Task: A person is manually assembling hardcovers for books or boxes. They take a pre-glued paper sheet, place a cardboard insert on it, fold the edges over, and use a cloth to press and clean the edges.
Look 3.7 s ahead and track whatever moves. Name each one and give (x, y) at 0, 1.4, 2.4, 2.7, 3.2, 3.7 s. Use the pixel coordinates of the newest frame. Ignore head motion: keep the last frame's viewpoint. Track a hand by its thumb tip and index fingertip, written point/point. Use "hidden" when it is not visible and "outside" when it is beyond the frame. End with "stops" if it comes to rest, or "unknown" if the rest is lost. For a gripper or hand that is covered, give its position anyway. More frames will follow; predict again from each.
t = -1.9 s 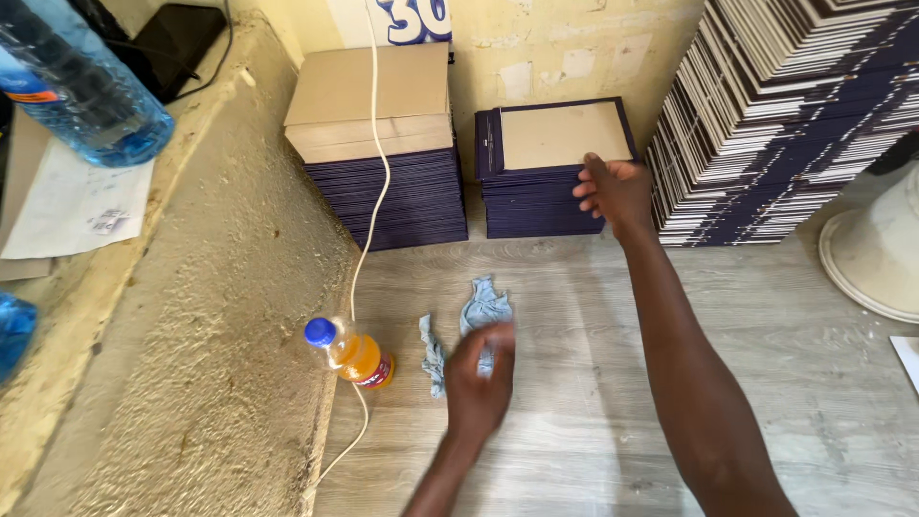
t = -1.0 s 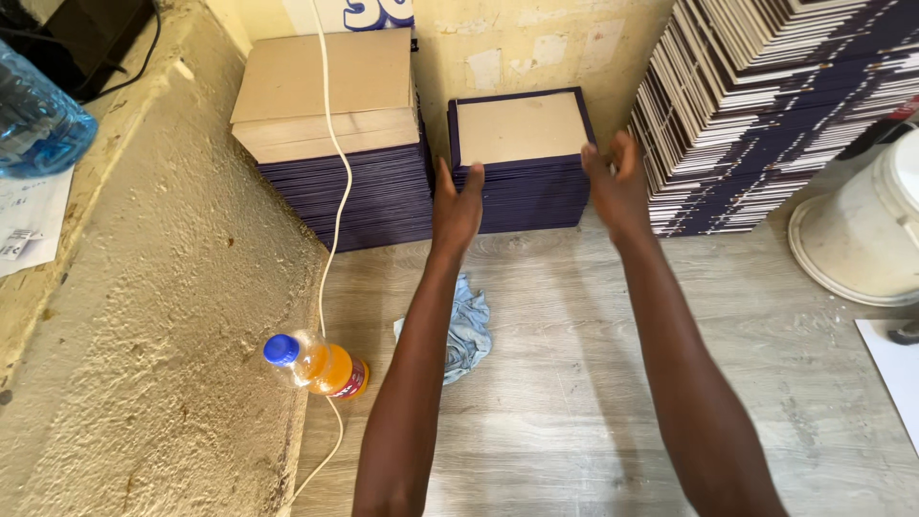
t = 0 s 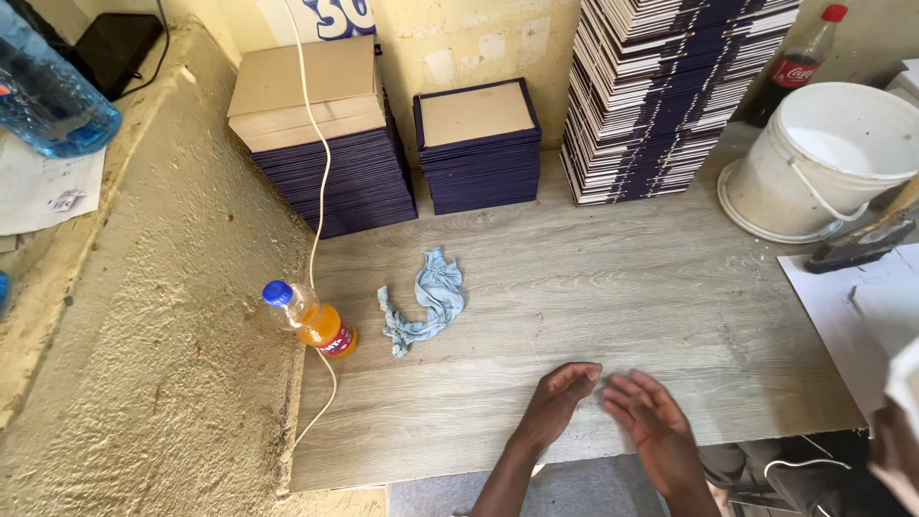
cardboard cover with navy paper and white flaps: hidden (498, 473) (520, 393) stops
left hand: (598, 385)/(604, 382) (428, 448)/(435, 418) (481, 370)/(475, 354) (492, 378)/(487, 341) (500, 377)/(494, 341) (501, 377)/(501, 348)
right hand: (638, 411)/(634, 384) (572, 472)/(561, 477) (482, 369)/(491, 344) (498, 380)/(497, 366) (505, 376)/(512, 347) (491, 337)/(485, 335)

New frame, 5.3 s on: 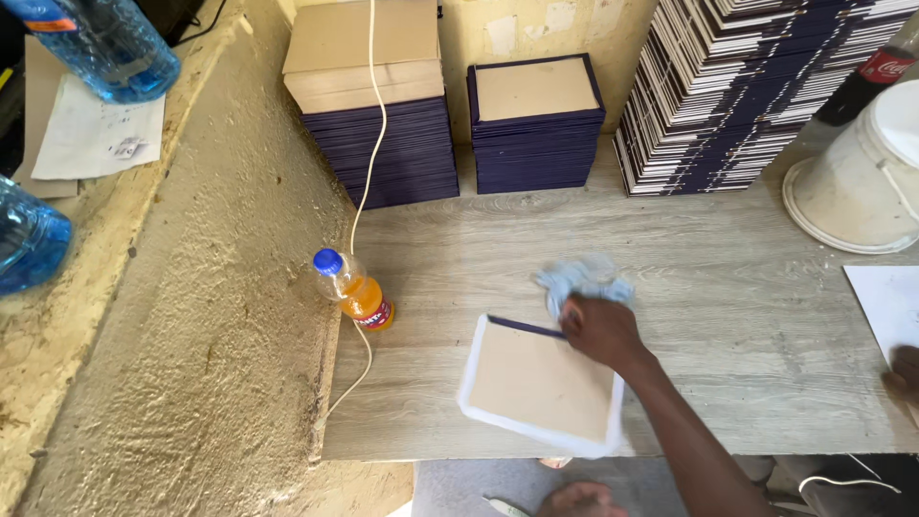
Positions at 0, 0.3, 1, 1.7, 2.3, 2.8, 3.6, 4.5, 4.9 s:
light blue cloth: (582, 281) (585, 277) (593, 265) (593, 265) (593, 265) (593, 265) (544, 304) (528, 324) (542, 271)
cardboard cover with navy paper and white flaps: (543, 385) (482, 388) (562, 430) (537, 392) (539, 396) (540, 393) (545, 391) (530, 424) (543, 394)
right hand: (566, 328)/(569, 330) (572, 340)/(581, 293) (616, 406)/(601, 396) (521, 380)/(531, 352) (533, 386)/(535, 373) (545, 395)/(548, 379) (552, 354)/(559, 359) (543, 377)/(541, 386) (602, 353)/(567, 369)

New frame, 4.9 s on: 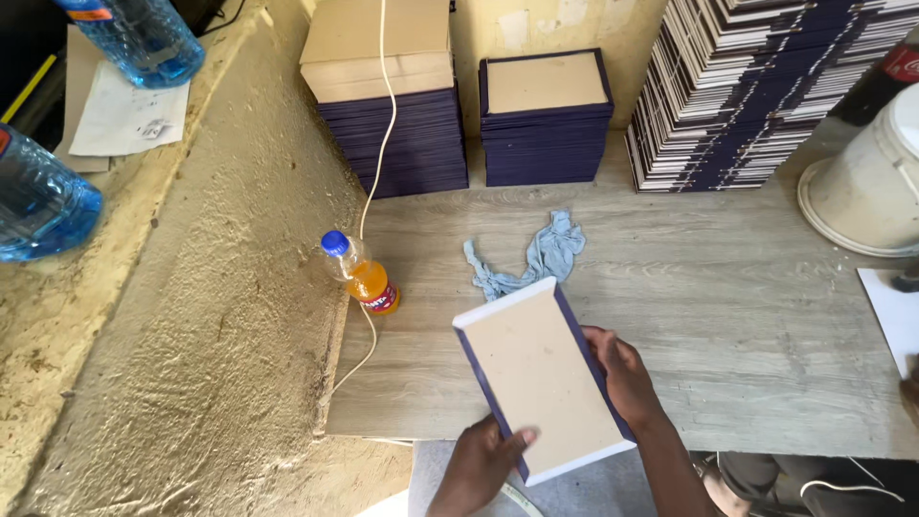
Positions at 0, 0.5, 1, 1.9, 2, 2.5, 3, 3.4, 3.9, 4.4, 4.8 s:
cardboard cover with navy paper and white flaps: (543, 381) (546, 420) (562, 390) (534, 427) (534, 428) (534, 429) (556, 430) (559, 420) (560, 425) (539, 388) (540, 390)
left hand: (531, 443)/(526, 439) (480, 364)/(503, 376) (520, 404)/(529, 425) (479, 370)/(492, 366) (479, 373)/(492, 367) (477, 371)/(489, 366) (500, 382)/(507, 365) (504, 377)/(516, 371) (509, 377)/(517, 383) (498, 323)/(504, 320) (506, 350)/(506, 321)
right hand: (602, 342)/(568, 357) (597, 371)/(612, 400) (622, 353)/(619, 382) (583, 374)/(583, 357) (583, 374)/(583, 356) (592, 371)/(578, 367) (607, 363)/(601, 358) (618, 359)/(609, 358) (615, 365)/(608, 365) (569, 325)/(568, 322) (543, 348)/(555, 347)

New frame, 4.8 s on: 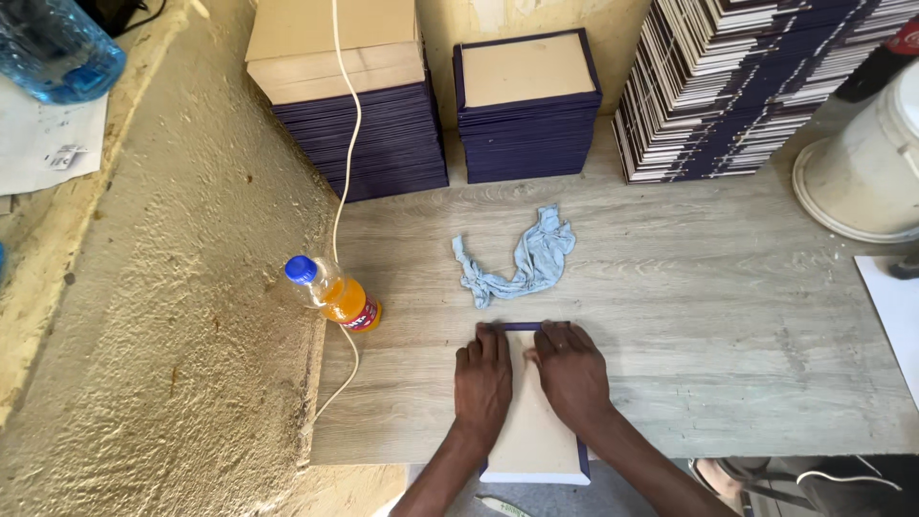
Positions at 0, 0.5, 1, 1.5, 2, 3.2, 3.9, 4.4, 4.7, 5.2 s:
light blue cloth: (534, 258) (498, 298) (469, 296) (497, 447) (475, 449) (506, 198) stops
cardboard cover with navy paper and white flaps: (533, 402) (522, 422) (525, 418) (527, 442) (527, 442) (525, 458) (543, 440) (537, 442) (547, 449) (557, 440)
left hand: (496, 361)/(495, 330) (506, 374)/(507, 345) (511, 390)/(516, 368) (519, 482)/(513, 431) (486, 439)/(503, 431) (505, 465)/(479, 443) (479, 406)/(488, 397) (478, 396)/(481, 393) (488, 396)/(490, 393) (492, 397)/(492, 375)
right hand: (534, 357)/(546, 355) (522, 340)/(521, 337) (502, 333)/(495, 342) (497, 437)/(486, 416) (498, 496)/(483, 447) (521, 414)/(536, 408) (577, 373)/(575, 356) (587, 376)/(581, 392) (590, 372)/(581, 376) (607, 365)/(600, 380)

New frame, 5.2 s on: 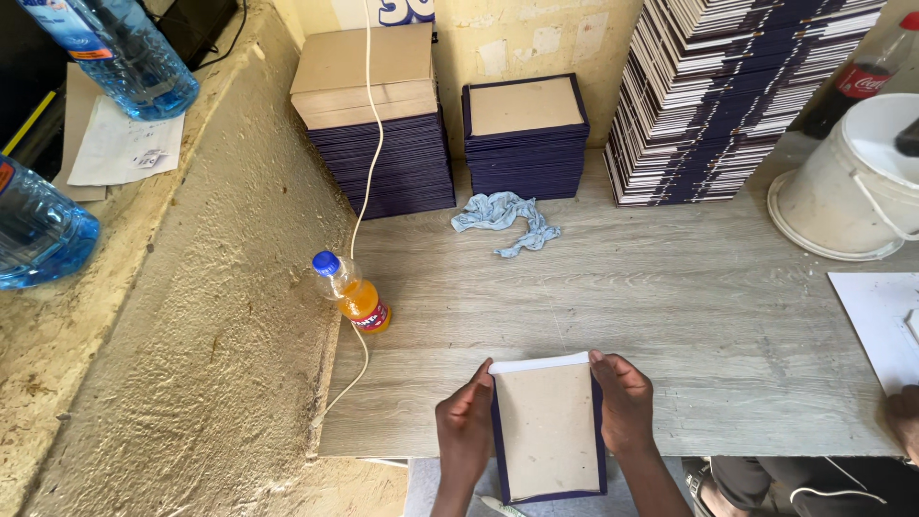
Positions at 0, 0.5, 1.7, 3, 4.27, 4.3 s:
light blue cloth: (505, 217) (505, 217) (505, 217) (473, 301) (535, 308) (531, 306)
cardboard cover with navy paper and white flaps: (549, 427) (551, 427) (523, 398) (516, 416) stops
left hand: (489, 386)/(490, 369) (497, 382)/(509, 381) (508, 373)/(511, 336) (511, 385)/(512, 365) (519, 378)/(523, 382) (520, 378)/(524, 381)
right hand: (596, 364)/(590, 378) (602, 371)/(599, 381) (541, 322)/(532, 316) (514, 349)/(511, 343) (577, 368)/(575, 378) (568, 364)/(564, 372)

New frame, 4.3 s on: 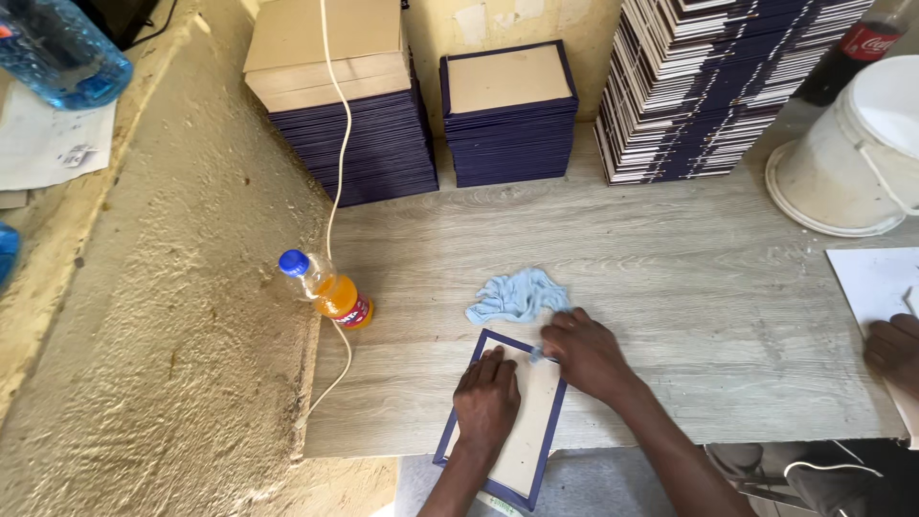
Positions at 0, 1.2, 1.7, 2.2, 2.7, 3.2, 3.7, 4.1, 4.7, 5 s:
light blue cloth: (518, 297) (582, 317) (585, 319) (561, 307) (561, 307) (550, 301) (497, 375) (515, 367) (538, 356) (518, 366)
cardboard cover with navy paper and white flaps: (504, 416) (502, 415) (513, 410) (454, 334) (497, 370) (489, 404) (488, 406) (499, 403) stops
left hand: (509, 373)/(513, 376) (467, 488)/(458, 493) (499, 481)/(483, 472) (410, 418)/(411, 420) (462, 433)/(470, 448) (457, 437)/(441, 475) (465, 436)/(449, 469) (472, 434)/(471, 452) (475, 433)/(451, 476) (473, 433)/(462, 467)
right hand: (558, 355)/(554, 364) (620, 378)/(619, 382) (618, 380)/(617, 382) (544, 441)/(537, 401) (503, 473)/(497, 491) (568, 349)/(563, 335) (482, 408)/(479, 400) (495, 378)/(489, 382) (498, 351)/(493, 357) (509, 368)/(494, 374)

